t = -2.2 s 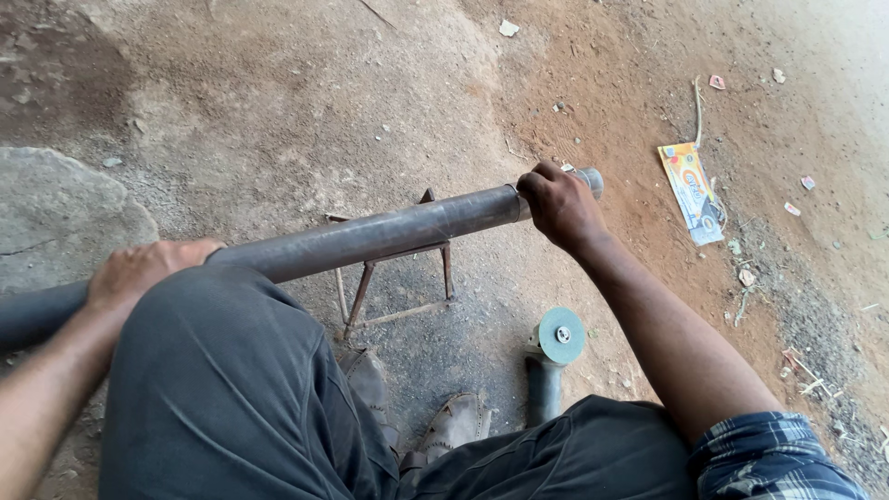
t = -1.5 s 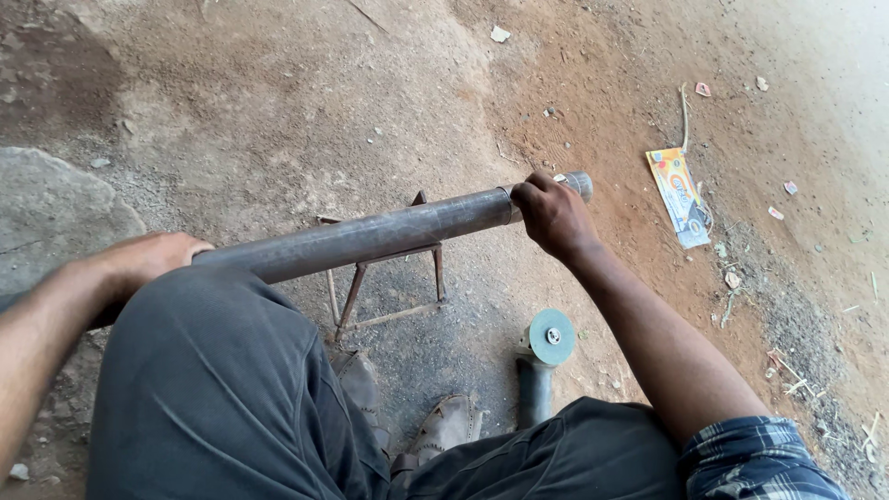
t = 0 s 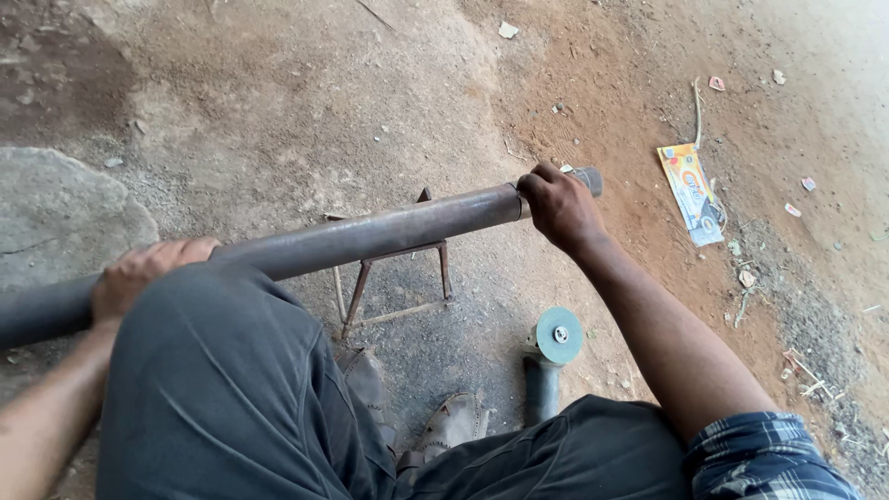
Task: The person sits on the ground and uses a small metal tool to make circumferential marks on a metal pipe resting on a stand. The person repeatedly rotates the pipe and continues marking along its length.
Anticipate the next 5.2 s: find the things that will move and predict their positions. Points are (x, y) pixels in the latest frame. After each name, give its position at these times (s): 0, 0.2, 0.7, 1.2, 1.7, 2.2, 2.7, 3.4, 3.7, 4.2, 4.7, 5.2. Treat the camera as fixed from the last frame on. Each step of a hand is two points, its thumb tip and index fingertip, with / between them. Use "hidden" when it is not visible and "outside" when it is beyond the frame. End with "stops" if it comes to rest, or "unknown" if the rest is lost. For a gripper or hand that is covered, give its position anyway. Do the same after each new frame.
long grey metal pipe: (331, 244) (329, 246) (331, 241) (325, 243) (328, 245) (325, 243) (322, 244) (361, 224) (369, 217) (368, 219) (367, 220) (360, 217)
small white marking tool: (515, 183) (513, 187) (513, 191) (514, 196) (515, 186) (515, 191) (510, 183) (658, 163) (630, 169) (635, 174) (627, 179) (632, 183)
left hand: (220, 273)/(209, 252) (225, 273)/(217, 242) (218, 264)/(208, 242) (221, 279)/(210, 266) (226, 274)/(216, 265) (223, 270)/(212, 261) (213, 272)/(207, 249) (444, 182)/(438, 137) (527, 227)/(503, 163) (511, 222)/(489, 193) (511, 222)/(487, 194) (495, 219)/(478, 195)
right hand: (526, 188)/(518, 187) (522, 188)/(518, 190) (525, 199)/(521, 202) (522, 201)/(522, 199) (525, 188)/(520, 189) (526, 191)/(519, 193) (519, 186)/(513, 184) (668, 167)/(670, 161) (636, 179)/(641, 175) (639, 179)/(645, 175) (629, 185)/(636, 179) (635, 187)/(641, 183)

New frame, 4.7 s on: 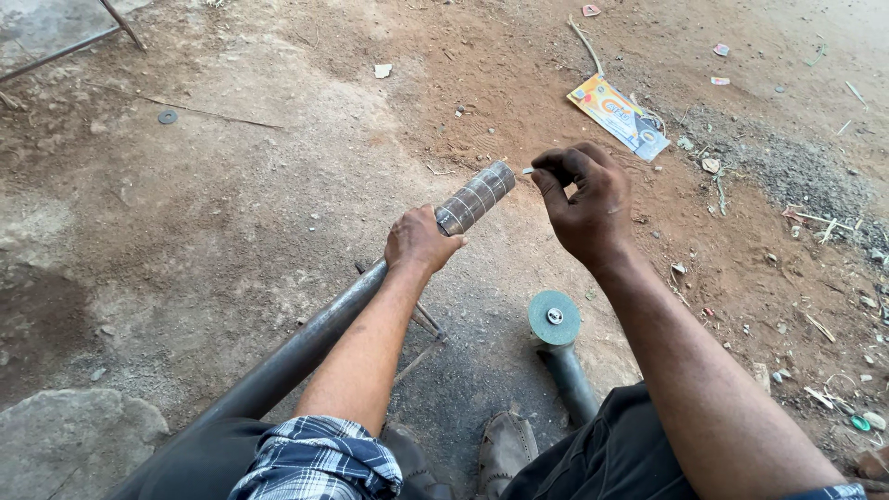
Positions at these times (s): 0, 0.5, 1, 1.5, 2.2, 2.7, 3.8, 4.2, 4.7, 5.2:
long grey metal pipe: (338, 315) (331, 315) (330, 314) (342, 304) (349, 303) (353, 302) (353, 299) stops

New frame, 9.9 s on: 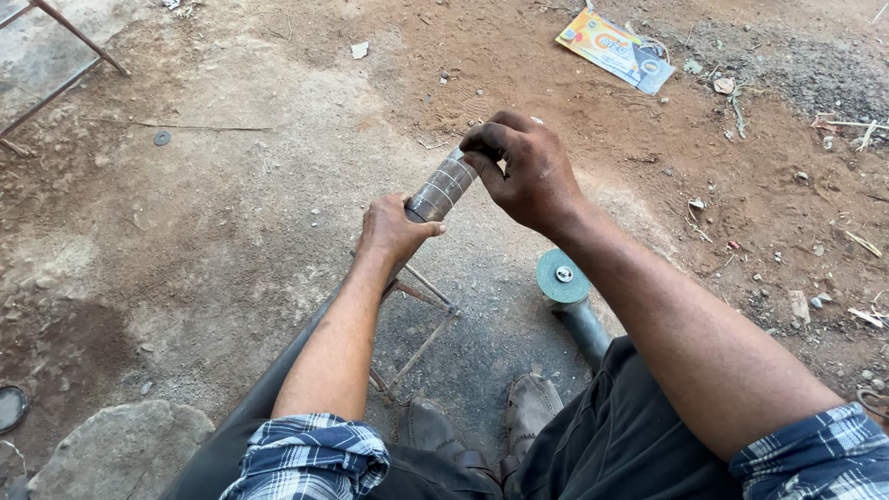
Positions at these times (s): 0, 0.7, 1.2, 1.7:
long grey metal pipe: (343, 296) (344, 300) (324, 339) (335, 327)
small white marking tool: (458, 154) (463, 152) (519, 105) (498, 132)
left hand: (441, 233)/(416, 216) (441, 233)/(418, 217) (349, 202)/(317, 168) (229, 479)/(204, 435)
right hand: (466, 157)/(467, 148) (475, 153)/(475, 148) (529, 108)/(526, 103) (506, 134)/(507, 125)

